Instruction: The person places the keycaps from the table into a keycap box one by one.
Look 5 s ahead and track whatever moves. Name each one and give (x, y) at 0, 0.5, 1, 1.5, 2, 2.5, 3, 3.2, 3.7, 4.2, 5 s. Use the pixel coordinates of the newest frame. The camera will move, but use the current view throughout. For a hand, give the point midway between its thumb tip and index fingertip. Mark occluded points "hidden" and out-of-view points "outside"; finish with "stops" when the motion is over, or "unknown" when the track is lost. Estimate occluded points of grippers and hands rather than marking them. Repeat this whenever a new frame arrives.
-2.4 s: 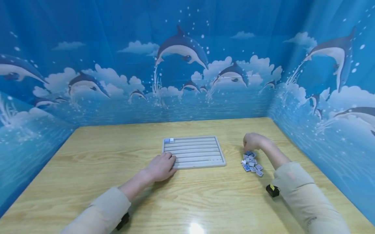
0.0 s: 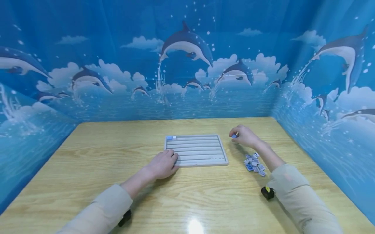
blue keycap: (234, 136) (224, 135) (217, 134) (208, 132) (198, 133) (188, 137) (187, 137) (187, 137) (183, 138) (181, 138) (177, 138)
right hand: (231, 138) (222, 136) (215, 134) (207, 132) (196, 134) (186, 138) (186, 138) (186, 139) (183, 140) (181, 139) (179, 138)

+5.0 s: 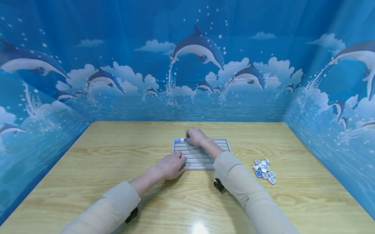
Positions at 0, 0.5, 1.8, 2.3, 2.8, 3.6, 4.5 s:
right hand: (187, 140) (187, 141) (188, 139) (204, 141) (226, 143) (256, 160) (258, 156)

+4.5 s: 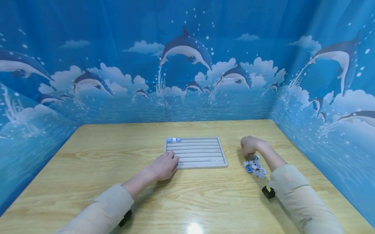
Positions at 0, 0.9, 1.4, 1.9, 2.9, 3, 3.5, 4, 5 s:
white keycap: hidden (234, 141) (230, 140) (220, 140) (202, 139) (201, 138) (192, 139) (187, 136) (183, 139)
right hand: (247, 153) (233, 142) (228, 141) (220, 141) (201, 138) (199, 139) (190, 141) (185, 138) (183, 141)

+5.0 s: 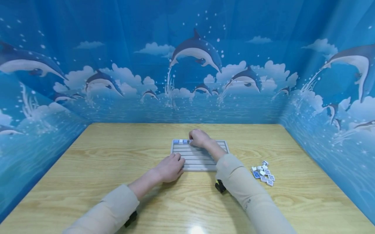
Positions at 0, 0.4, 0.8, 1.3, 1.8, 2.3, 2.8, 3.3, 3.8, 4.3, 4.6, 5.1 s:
right hand: (190, 143) (190, 143) (189, 142) (189, 142) (188, 141) (187, 142) (193, 141) (208, 137) (230, 144) (252, 160) (258, 167) (261, 167)

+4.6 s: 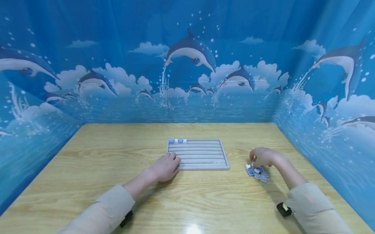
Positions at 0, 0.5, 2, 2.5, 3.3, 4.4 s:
white keycap: (248, 166) (249, 163) (245, 148) (237, 148) (224, 145) (207, 140)
right hand: (252, 164) (255, 165) (242, 148) (235, 149) (220, 148) (203, 142)

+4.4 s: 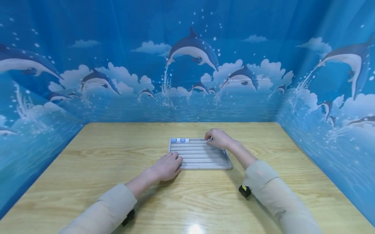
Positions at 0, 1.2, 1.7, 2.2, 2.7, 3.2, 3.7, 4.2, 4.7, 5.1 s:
white keycap: (209, 140) (195, 138) (193, 139) stops
right hand: (206, 141) (194, 138) (193, 141) (192, 141) (191, 141) (191, 141) (189, 140) (189, 140) (195, 139) (206, 138)

